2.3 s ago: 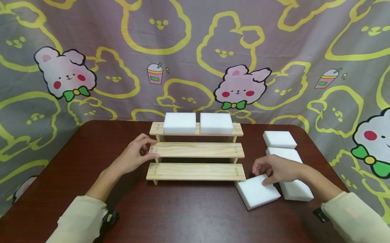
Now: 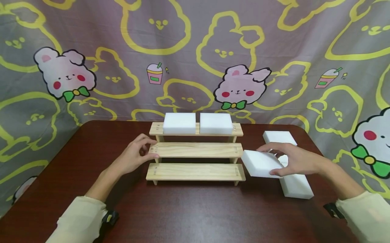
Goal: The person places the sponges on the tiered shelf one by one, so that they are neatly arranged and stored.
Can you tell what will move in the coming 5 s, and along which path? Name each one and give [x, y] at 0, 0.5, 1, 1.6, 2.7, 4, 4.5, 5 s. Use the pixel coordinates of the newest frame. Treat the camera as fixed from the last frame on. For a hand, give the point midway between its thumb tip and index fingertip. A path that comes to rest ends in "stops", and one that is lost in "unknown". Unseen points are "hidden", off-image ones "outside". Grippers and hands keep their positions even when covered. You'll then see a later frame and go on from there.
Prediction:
white rectangular sponge: [262, 164] [255, 157] [246, 154] [240, 153] [224, 153] [203, 155] [195, 155] [189, 154]
right hand: [262, 163] [255, 156] [247, 155] [244, 152] [229, 155] [208, 158] [200, 158] [194, 157]

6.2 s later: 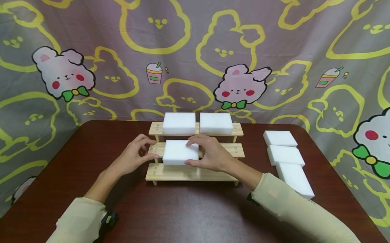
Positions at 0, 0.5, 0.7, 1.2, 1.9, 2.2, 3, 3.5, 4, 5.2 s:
right hand: [186, 155] [189, 156] [189, 156] [190, 154] [189, 154] [189, 152] [189, 149] [188, 149] [189, 149] [212, 149]

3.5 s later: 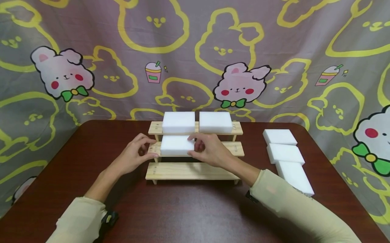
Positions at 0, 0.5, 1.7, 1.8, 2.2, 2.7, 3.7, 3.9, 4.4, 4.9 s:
white rectangular sponge: [280, 137] [280, 137] [280, 137] [280, 137] [280, 137] [280, 137] [276, 136] [272, 135] [268, 133] [266, 132]
white rectangular sponge: [285, 153] [285, 153] [285, 153] [285, 153] [285, 153] [285, 153] [285, 153] [285, 153] [278, 147] [275, 149]
white rectangular sponge: [294, 178] [294, 178] [294, 178] [294, 178] [294, 178] [294, 178] [294, 178] [294, 178] [286, 170] [286, 172]
right hand: [188, 148] [188, 148] [211, 148] [215, 147] [237, 144] [257, 138] [280, 132] [278, 132] [273, 131] [271, 130]

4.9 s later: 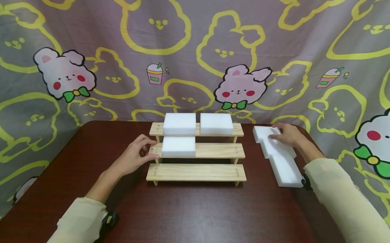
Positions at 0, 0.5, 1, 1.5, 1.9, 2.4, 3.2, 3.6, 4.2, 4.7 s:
white rectangular sponge: [267, 134] [267, 134] [265, 135] [263, 135] [260, 136] [259, 133] [260, 129] [259, 128] [266, 126] [271, 129]
right hand: [272, 132] [272, 133] [269, 134] [266, 134] [265, 135] [262, 132] [263, 126] [265, 126] [275, 126] [280, 129]

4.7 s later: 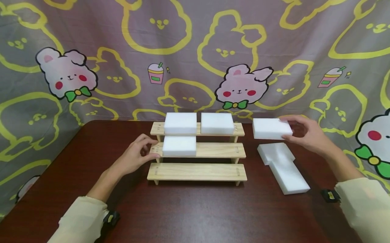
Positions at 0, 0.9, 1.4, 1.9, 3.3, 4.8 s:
white rectangular sponge: [272, 129] [262, 142] [246, 150] [233, 153] [219, 150] [218, 147]
right hand: [281, 128] [273, 143] [258, 152] [244, 155] [229, 153] [229, 150]

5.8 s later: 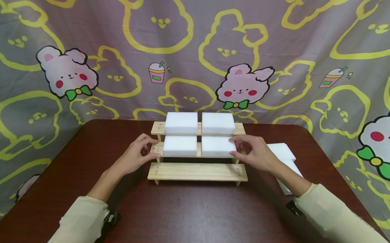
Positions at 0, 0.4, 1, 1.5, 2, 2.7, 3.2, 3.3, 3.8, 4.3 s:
white rectangular sponge: [280, 151] [280, 151] [280, 151] [280, 151] [280, 151] [262, 144] stops
white rectangular sponge: [292, 172] [292, 172] [292, 172] [292, 172] [292, 177] [280, 163] [282, 165] [283, 165] [287, 167] [284, 171]
right hand: [230, 149] [240, 145] [264, 143] [282, 149] [285, 167] [276, 158] [278, 160] [279, 160] [286, 162] [281, 165]

